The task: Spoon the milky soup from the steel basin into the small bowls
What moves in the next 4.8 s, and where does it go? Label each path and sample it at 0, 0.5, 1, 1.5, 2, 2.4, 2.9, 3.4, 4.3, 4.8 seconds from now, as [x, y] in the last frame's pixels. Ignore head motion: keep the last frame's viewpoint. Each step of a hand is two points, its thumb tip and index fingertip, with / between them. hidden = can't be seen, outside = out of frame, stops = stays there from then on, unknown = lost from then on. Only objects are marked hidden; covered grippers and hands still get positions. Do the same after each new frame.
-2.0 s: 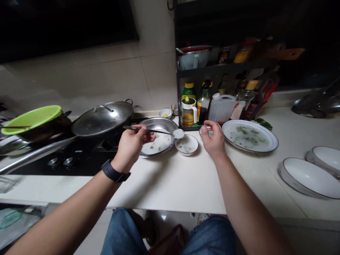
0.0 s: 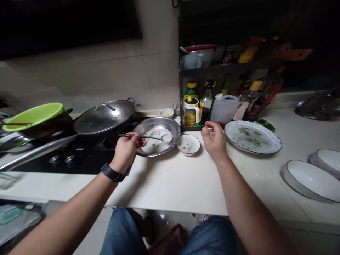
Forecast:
long-handled steel spoon: [150, 137] [154, 132] [176, 142] [146, 132] [149, 139] [151, 137] [159, 132] [175, 144] [169, 141] [168, 141]
small white bowl with dark rim: [313, 181] [313, 181] [313, 181] [313, 181] [313, 181] [313, 181] [313, 181] [313, 181] [306, 176] [302, 174]
left hand: [140, 132]/[138, 134] [144, 126]/[142, 128] [169, 152]/[173, 148] [141, 132]/[141, 131] [144, 135]/[142, 136] [144, 131]/[141, 133] [151, 125]/[149, 128] [170, 151]/[174, 148] [163, 148]/[165, 143] [163, 148]/[164, 143]
right hand: [204, 128]/[205, 124] [204, 128]/[205, 124] [204, 128]/[205, 124] [205, 128]/[205, 124] [204, 128]/[205, 124] [204, 128]/[205, 124] [205, 128]/[205, 124] [205, 128]/[206, 123] [291, 174]/[323, 166] [286, 176]/[317, 167]

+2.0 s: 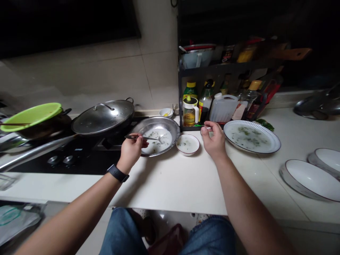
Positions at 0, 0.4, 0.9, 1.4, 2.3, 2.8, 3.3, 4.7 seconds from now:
long-handled steel spoon: [149, 139] [150, 136] [159, 131] [175, 144] [168, 141] [167, 141] [164, 139] [148, 135]
small white bowl with dark rim: [312, 180] [312, 180] [312, 180] [312, 180] [305, 176] [301, 174] [243, 176] [179, 158]
left hand: [144, 135]/[142, 135] [143, 131]/[140, 133] [150, 125]/[148, 128] [170, 151]/[173, 148] [163, 148]/[164, 143] [162, 147]/[163, 143] [159, 143]/[159, 141] [140, 136]/[143, 135]
right hand: [203, 128]/[204, 124] [203, 128]/[204, 124] [204, 127]/[205, 123] [205, 127]/[206, 123] [290, 173]/[322, 165] [285, 175]/[316, 166] [239, 184]/[252, 161] [175, 167]/[187, 147]

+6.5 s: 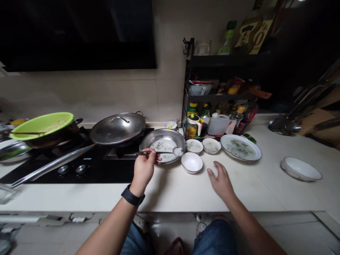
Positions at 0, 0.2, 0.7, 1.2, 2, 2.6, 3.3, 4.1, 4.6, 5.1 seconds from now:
long-handled steel spoon: [161, 152] [169, 152] [185, 163] [162, 151] [160, 153] [175, 155] [187, 163] [175, 156] [158, 148] [162, 152]
left hand: [156, 148]/[154, 150] [163, 149]/[160, 150] [180, 169]/[183, 166] [158, 156]/[157, 154] [153, 151]/[152, 152] [170, 156]/[168, 156] [179, 176]/[188, 172] [169, 166]/[171, 160] [158, 151]/[158, 149] [155, 150]/[155, 151]

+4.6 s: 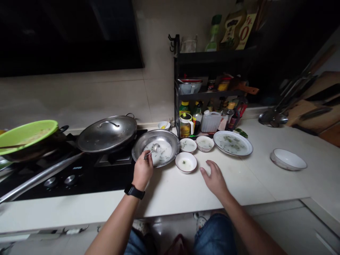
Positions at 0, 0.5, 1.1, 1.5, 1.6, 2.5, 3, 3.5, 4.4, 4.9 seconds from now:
long-handled steel spoon: [151, 152] [155, 155] [164, 155] [177, 166] [181, 166] [154, 159] [150, 154] [164, 155] [154, 151] [144, 146]
left hand: [151, 154]/[151, 152] [148, 154]/[148, 155] [157, 153]/[156, 154] [172, 173]/[176, 169] [175, 180]/[182, 175] [147, 157]/[148, 158] [143, 152]/[143, 153] [158, 153]/[156, 154] [149, 155]/[149, 152] [142, 145]/[142, 145]

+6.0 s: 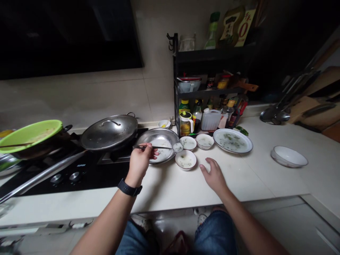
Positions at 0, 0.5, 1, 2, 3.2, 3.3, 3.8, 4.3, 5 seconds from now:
long-handled steel spoon: [160, 147] [175, 162] [151, 147] [152, 150] [153, 148] [150, 146] [157, 147] [151, 148] [173, 157]
left hand: [154, 143]/[151, 145] [170, 167]/[173, 163] [146, 154]/[147, 151] [145, 147]/[145, 149] [150, 152]/[150, 149] [147, 148]/[147, 146] [153, 146]/[154, 146] [145, 144]/[144, 145] [169, 162]/[172, 159]

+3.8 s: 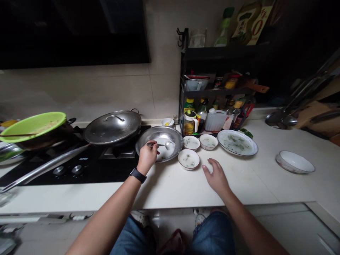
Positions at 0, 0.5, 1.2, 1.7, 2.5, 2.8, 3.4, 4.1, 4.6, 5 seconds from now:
long-handled steel spoon: [160, 145] [155, 145] [178, 155] [161, 147] [152, 153] [154, 148] [176, 154] [159, 145] [147, 144] [156, 150]
left hand: [157, 143]/[157, 143] [149, 140]/[148, 142] [174, 161]/[176, 157] [157, 155]/[158, 150] [146, 148]/[146, 151] [148, 143]/[146, 145] [169, 149]/[168, 150] [154, 154]/[155, 149] [143, 144]/[144, 144] [150, 145]/[149, 147]

